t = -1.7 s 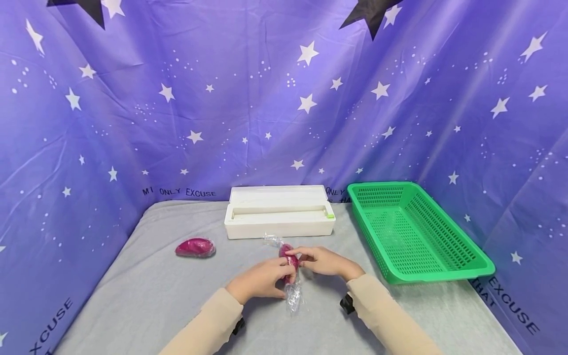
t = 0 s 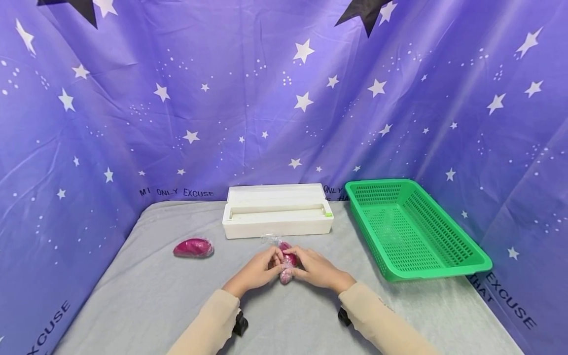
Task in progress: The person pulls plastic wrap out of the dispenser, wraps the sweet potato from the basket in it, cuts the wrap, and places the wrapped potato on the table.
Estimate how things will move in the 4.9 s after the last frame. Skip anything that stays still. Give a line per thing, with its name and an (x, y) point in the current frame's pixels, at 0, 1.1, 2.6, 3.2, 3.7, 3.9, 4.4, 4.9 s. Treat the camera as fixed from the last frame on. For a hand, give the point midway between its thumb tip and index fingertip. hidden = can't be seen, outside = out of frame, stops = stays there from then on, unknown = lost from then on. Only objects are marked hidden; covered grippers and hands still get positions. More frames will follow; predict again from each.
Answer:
left hand: (287, 266) (288, 265) (290, 244) (290, 246) (292, 251) (291, 251) (292, 253) (290, 259)
right hand: (289, 263) (290, 251) (294, 245) (291, 247) (291, 251) (292, 252) (294, 255) (293, 260)

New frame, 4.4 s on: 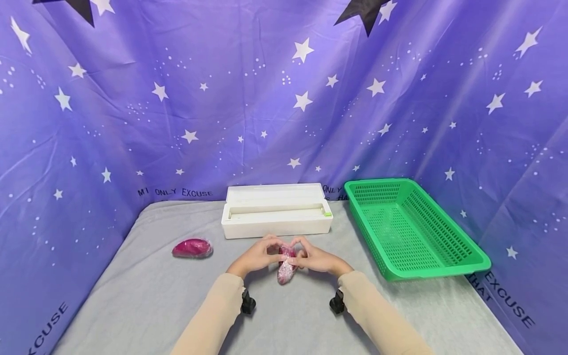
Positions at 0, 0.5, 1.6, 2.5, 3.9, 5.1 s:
purple sweet potato in plastic wrap: (286, 263) (286, 265) (287, 266) (290, 264) (288, 257) (282, 251)
left hand: (292, 253) (289, 258) (285, 260) (287, 266) (283, 259) (281, 251)

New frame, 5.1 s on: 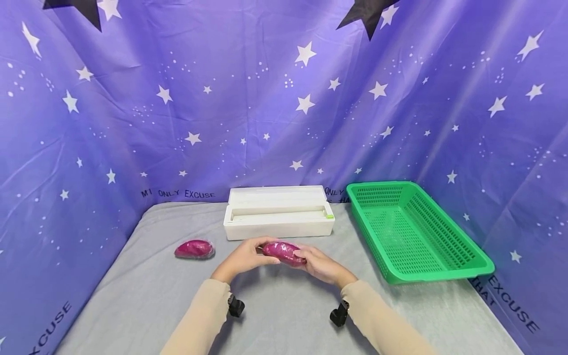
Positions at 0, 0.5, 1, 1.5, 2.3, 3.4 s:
purple sweet potato in plastic wrap: (284, 252) (265, 248) (249, 254) (223, 258) (189, 265) (189, 264)
left hand: (283, 252) (265, 250) (245, 252) (212, 260) (174, 265) (174, 263)
right hand: (293, 250) (289, 252) (271, 257) (244, 262) (208, 271) (209, 273)

